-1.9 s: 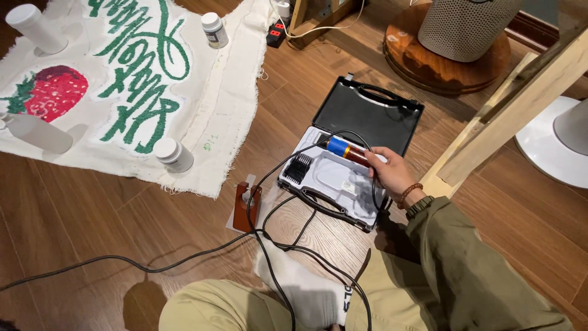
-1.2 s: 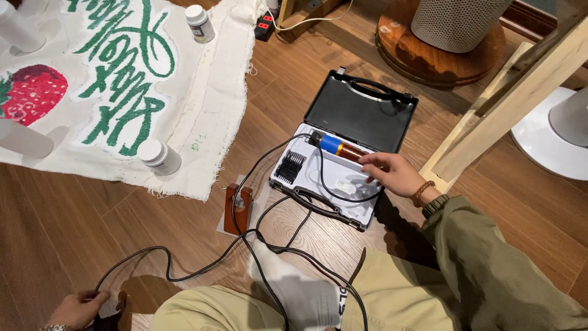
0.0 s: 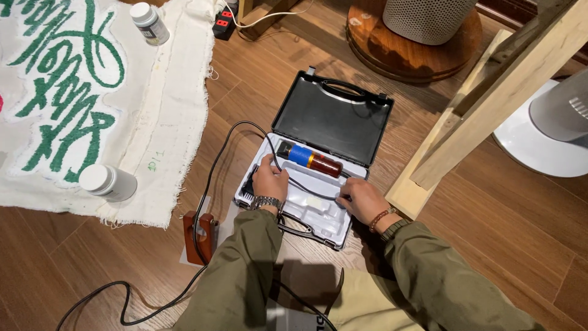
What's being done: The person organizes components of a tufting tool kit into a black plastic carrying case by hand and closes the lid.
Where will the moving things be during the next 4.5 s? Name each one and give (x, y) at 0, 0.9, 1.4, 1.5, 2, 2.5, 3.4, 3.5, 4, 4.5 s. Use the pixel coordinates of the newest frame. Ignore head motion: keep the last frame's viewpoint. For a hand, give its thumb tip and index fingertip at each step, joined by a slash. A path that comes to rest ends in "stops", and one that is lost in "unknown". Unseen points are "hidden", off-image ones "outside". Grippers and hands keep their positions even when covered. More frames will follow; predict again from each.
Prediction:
black power cord: (219, 161) (241, 189) (250, 191) (248, 191) (244, 180) (282, 190) (303, 186) (308, 182) stops
left hand: (283, 173)/(271, 159) (289, 176)/(294, 172) (268, 210)/(272, 195) (242, 210)/(238, 191) (224, 202)/(229, 191) (277, 184)/(276, 167) (290, 170)/(298, 156) (288, 176)/(298, 164) (291, 172)/(289, 169) (293, 168)/(289, 173)
right hand: (340, 200)/(345, 200) (342, 172)/(337, 168) (343, 186)/(343, 180) (344, 188)/(340, 179) (349, 191)/(342, 177) (334, 211)/(344, 179) (336, 203)/(333, 182) (337, 203)/(334, 184) (343, 202)/(341, 189) (340, 204)/(336, 200)

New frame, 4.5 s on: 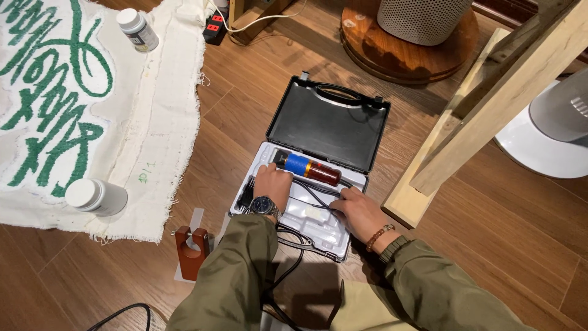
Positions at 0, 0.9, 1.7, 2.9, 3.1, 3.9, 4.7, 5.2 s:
black power cord: (308, 193) (271, 223) (300, 233) (330, 212) (328, 212) (340, 213) (306, 212) (305, 206)
left hand: (289, 178)/(285, 183) (248, 211)/(255, 215) (302, 201)/(306, 196) (285, 192)/(294, 185) (285, 199)/(303, 185) (318, 228)/(314, 195) (303, 183)/(309, 188) (287, 186)/(300, 168)
right hand: (338, 215)/(334, 211) (336, 213)/(318, 198) (327, 224)/(320, 211) (370, 211)/(357, 208) (372, 213)/(359, 209) (394, 240)/(368, 226) (343, 176)/(348, 176) (336, 198)/(331, 181)

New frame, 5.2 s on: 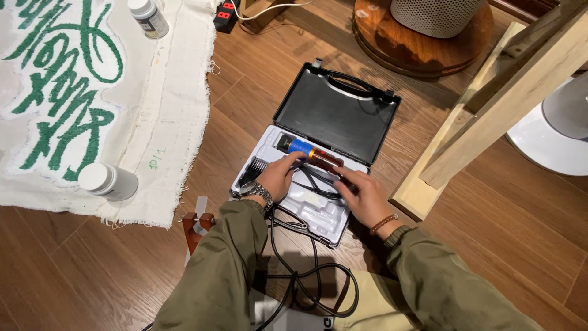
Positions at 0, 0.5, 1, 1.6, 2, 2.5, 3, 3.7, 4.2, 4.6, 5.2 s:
black power cord: (308, 193) (303, 188) (291, 214) (291, 215) (296, 211) (298, 223) (313, 226) (335, 202) (342, 205) (317, 205) (320, 197)
left hand: (290, 173)/(304, 155) (280, 166)/(288, 167) (274, 177)/(284, 177) (277, 180)/(275, 180) (284, 176)/(292, 174) (280, 179)/(284, 177) (279, 178)/(282, 175) (303, 181)/(281, 185) (313, 183)/(293, 190) (315, 161)/(305, 172) (328, 177)/(310, 199)
right hand: (339, 186)/(334, 169) (332, 197)/(323, 176) (331, 199)/(328, 180) (330, 200)/(332, 186) (327, 209)/(327, 196) (322, 290)/(318, 283) (349, 278)/(353, 263) (370, 213)/(356, 202) (363, 209)/(356, 203) (346, 187)/(350, 190) (336, 207)/(335, 202)

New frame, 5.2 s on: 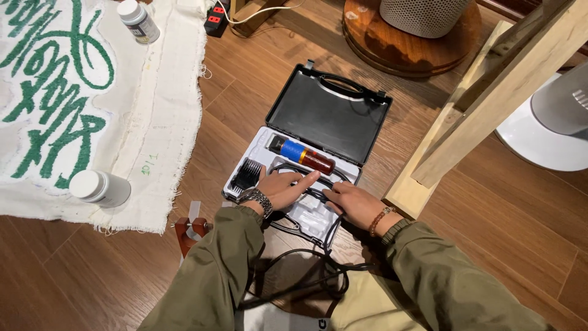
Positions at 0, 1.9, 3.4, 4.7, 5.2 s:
black power cord: (312, 195) (237, 220) (302, 178) (300, 180) (295, 176)
left hand: (319, 175)/(302, 197) outside (277, 164)/(279, 161) (266, 158)/(262, 162) (262, 169)/(264, 170)
right hand: (328, 204)/(328, 200) (329, 208)/(322, 201) (327, 197)/(325, 184) (321, 200)/(327, 188) (316, 199)/(322, 185)

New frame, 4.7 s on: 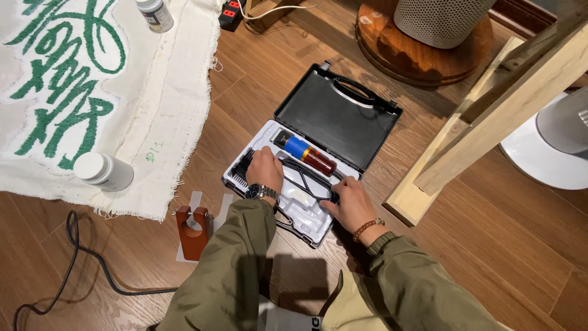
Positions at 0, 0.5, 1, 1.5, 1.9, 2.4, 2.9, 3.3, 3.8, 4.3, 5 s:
left hand: (274, 157)/(270, 162) (268, 168)/(271, 169) (274, 166)/(276, 168) (276, 167)/(276, 171) (277, 165)/(277, 169) (273, 172)/(281, 167) (279, 176)/(289, 167) (289, 191)/(295, 174) (279, 161)/(281, 165) (277, 165)/(282, 159) (277, 164)/(275, 168)
right hand: (326, 203)/(333, 191) (321, 202)/(329, 187) (318, 205)/(321, 188) (282, 251)/(278, 246) (335, 201)/(331, 198) (337, 206)/(336, 195) (355, 200)/(343, 191) (343, 226)/(339, 210) (336, 182)/(341, 179) (332, 190)/(329, 180) (323, 201)/(323, 181)

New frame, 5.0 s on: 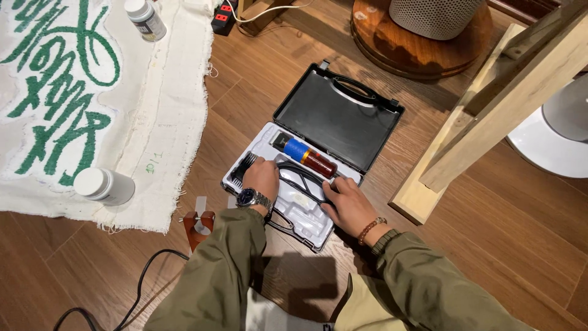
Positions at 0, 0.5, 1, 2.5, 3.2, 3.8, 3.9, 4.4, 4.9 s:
left hand: (274, 170)/(272, 174) (270, 174)/(271, 172) (271, 175)/(275, 171) (276, 176)/(273, 179) (298, 203)/(313, 181) (312, 193)/(305, 180) (314, 185)/(299, 177) (287, 171)/(285, 172) (280, 170)/(302, 153)
right hand: (323, 205)/(322, 184) (322, 205)/(324, 190) (329, 207)/(327, 186) (336, 213)/(327, 201) (331, 222)/(328, 200) (328, 211)/(321, 203) (323, 198)/(320, 193) (327, 183)/(324, 169) (333, 192)/(316, 173)

